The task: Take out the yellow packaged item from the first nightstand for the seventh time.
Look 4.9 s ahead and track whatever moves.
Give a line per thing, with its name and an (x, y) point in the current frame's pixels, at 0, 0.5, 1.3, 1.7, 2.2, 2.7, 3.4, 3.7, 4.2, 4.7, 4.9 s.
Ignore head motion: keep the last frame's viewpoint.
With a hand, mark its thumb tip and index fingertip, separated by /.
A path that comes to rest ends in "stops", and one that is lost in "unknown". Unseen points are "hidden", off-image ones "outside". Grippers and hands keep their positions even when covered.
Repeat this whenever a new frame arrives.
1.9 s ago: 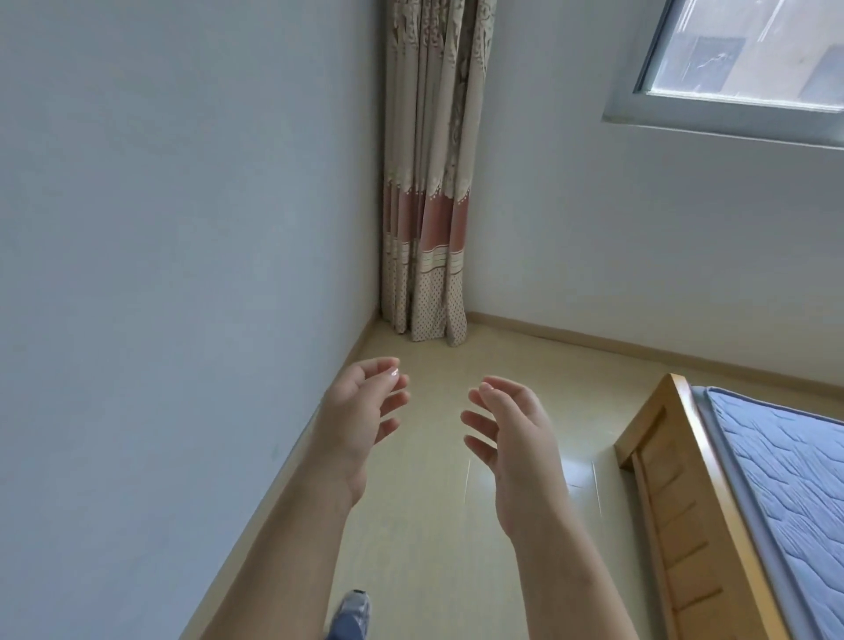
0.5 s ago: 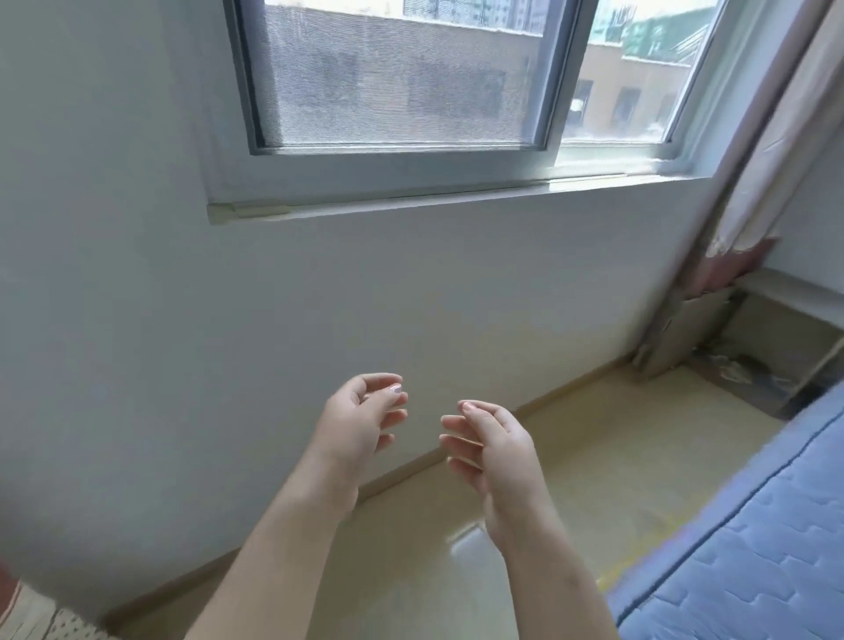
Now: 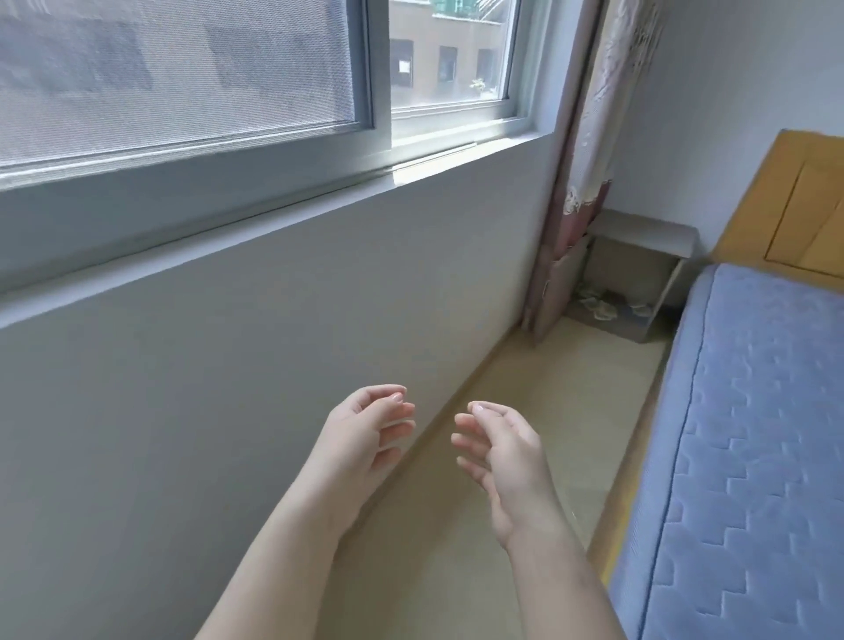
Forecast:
left hand: (402, 393)/(411, 385) (492, 243)/(498, 239) (599, 184)/(605, 182) (635, 175)/(639, 173) (665, 186)/(669, 184) (627, 257)/(630, 257) (605, 318)/(604, 301) (605, 322)/(606, 306) (599, 317)/(597, 309) (585, 315)/(591, 310) (593, 311)/(593, 309)
right hand: (474, 403)/(464, 403) (534, 265)/(529, 262) (630, 197)/(629, 193) (658, 189)/(657, 186) (681, 193)/(681, 191) (645, 264)/(645, 261) (616, 311)/(616, 306) (603, 312)/(602, 299) (596, 310)/(599, 299) (599, 311)/(609, 314) (601, 312)/(609, 314)

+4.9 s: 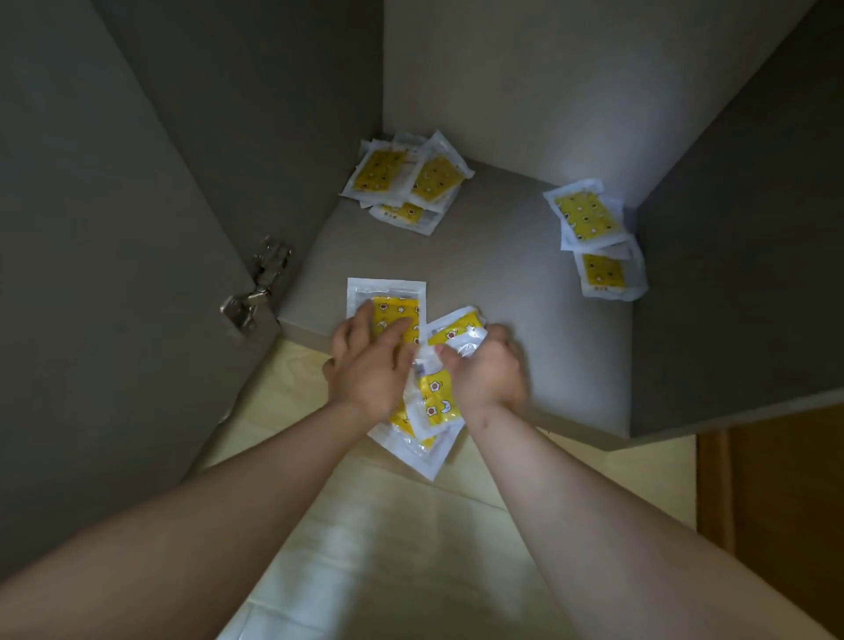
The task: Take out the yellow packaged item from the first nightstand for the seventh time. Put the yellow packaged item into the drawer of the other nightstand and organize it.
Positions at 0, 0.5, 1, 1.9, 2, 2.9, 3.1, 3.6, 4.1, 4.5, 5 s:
bunch of yellow and white packets: (418, 369) (411, 386) (402, 384) (356, 452) (360, 446) (353, 460) (339, 549) hidden hidden hidden hidden
left hand: (405, 337)/(407, 312) (406, 393)/(403, 370) (409, 378)/(409, 365) (343, 423)/(326, 415) (346, 422)/(325, 414) (347, 463)/(346, 435) (337, 547)/(321, 497) unknown
right hand: (442, 339)/(483, 335) (449, 339)/(469, 344) (424, 352)/(440, 347) (392, 479)/(410, 428) (408, 444)/(427, 414) (350, 456)/(379, 442) (342, 556)/(364, 523) unknown

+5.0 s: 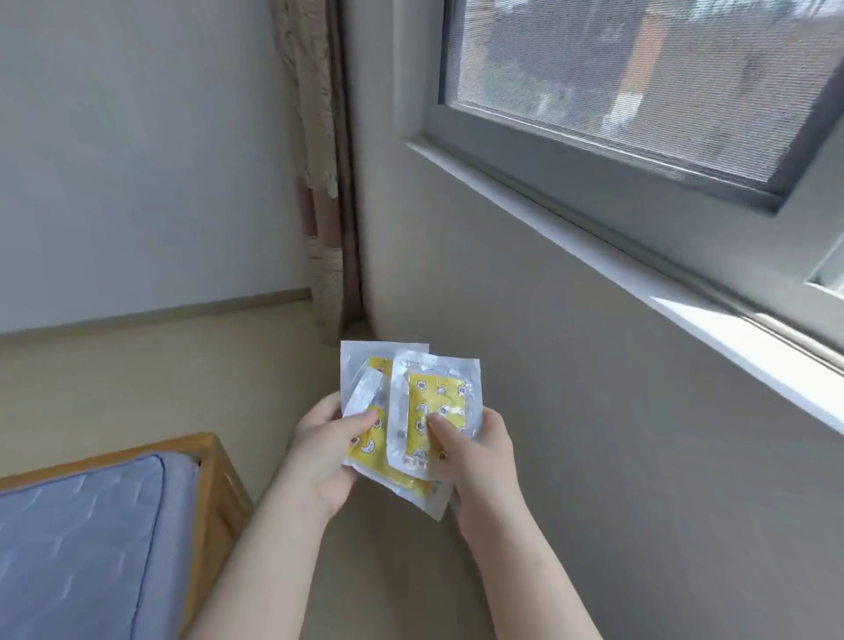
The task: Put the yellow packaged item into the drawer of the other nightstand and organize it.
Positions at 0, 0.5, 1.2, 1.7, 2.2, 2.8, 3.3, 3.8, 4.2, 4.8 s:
bunch of yellow and white packets: (413, 421) (278, 282) (189, 183) (27, 192) outside outside outside outside hidden hidden
left hand: (377, 418)/(381, 394) (255, 286)/(253, 280) (173, 185)/(170, 185) (10, 198)/(4, 195) outside outside outside outside unknown
right hand: (428, 420)/(444, 408) (288, 279)/(295, 278) (195, 180)/(197, 181) (47, 187)/(44, 184) outside outside outside outside unknown

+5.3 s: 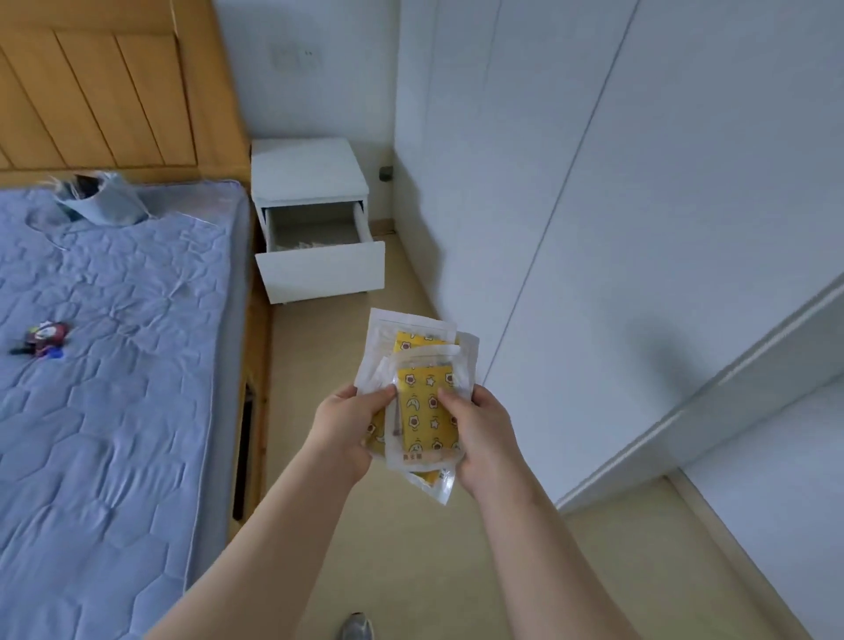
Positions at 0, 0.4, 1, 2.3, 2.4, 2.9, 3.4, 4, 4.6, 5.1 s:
bunch of yellow and white packets: (418, 401) (368, 271) (320, 181) (308, 225) (308, 224) (305, 222) (303, 226) (308, 223) stops
left hand: (402, 390)/(384, 385) (356, 267)/(343, 259) (311, 175)/(301, 175) (292, 224)/(290, 224) (290, 223)/(289, 222) (289, 222)/(291, 221) (292, 219)/(293, 219) (300, 222)/(300, 217) (305, 212)/(301, 218) (295, 213)/(305, 215)
right hand: (436, 388)/(432, 383) (378, 267)/(376, 265) (325, 176)/(324, 177) (320, 221)/(321, 218) (321, 218)/(322, 218) (313, 220)/(315, 219) (308, 227)/(309, 226) (323, 229)/(321, 228) (320, 220)/(319, 219) (308, 215)/(310, 220)

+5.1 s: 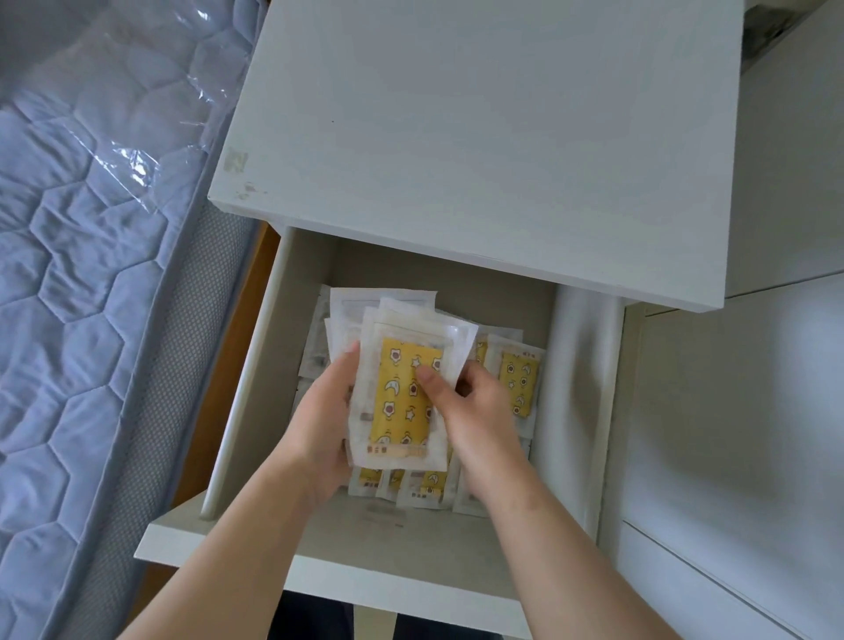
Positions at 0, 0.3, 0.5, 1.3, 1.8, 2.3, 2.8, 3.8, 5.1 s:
bunch of yellow and white packets: (400, 379) (393, 377) (390, 378) (398, 360) (402, 258) (410, 267) (415, 266) (417, 263) (396, 261)
left hand: (366, 344)/(405, 346) (368, 345)/(386, 326) (394, 361)/(388, 337) (376, 341)/(349, 282) (382, 234)/(373, 211) (367, 248)/(397, 207) (411, 279)/(396, 216) (400, 247)/(394, 213) (369, 279)/(391, 232)
right hand: (412, 361)/(417, 370) (426, 353)/(420, 370) (435, 350)/(415, 365) (424, 348)/(416, 345) (418, 241)/(436, 239) (421, 246)/(439, 257) (440, 256)/(447, 253) (450, 266)/(478, 227) (399, 284)/(400, 245)

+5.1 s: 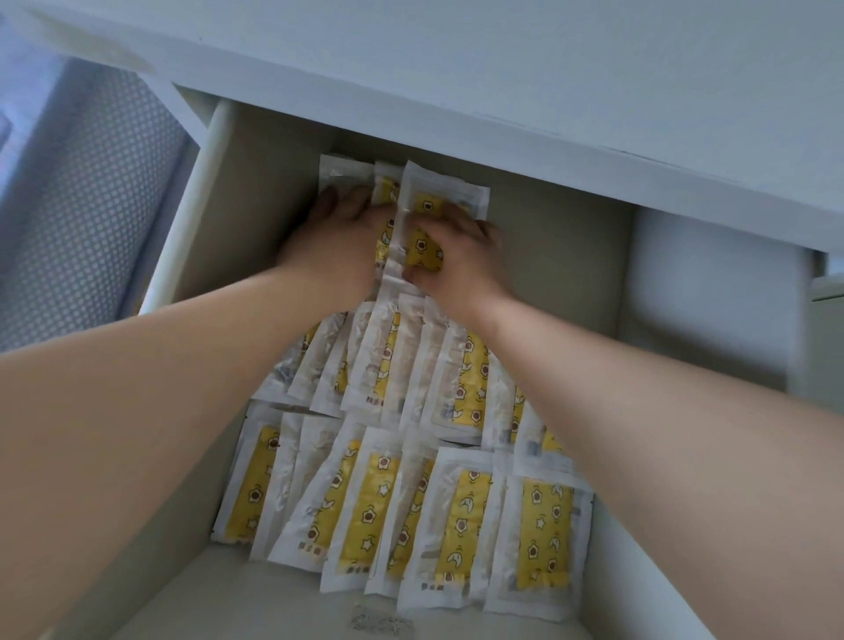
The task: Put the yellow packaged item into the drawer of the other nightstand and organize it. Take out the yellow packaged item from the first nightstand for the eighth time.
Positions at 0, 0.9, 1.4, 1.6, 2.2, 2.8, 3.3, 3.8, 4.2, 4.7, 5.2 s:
bunch of yellow and white packets: (402, 227) (383, 241) (383, 241) (383, 241) hidden hidden hidden hidden hidden hidden hidden

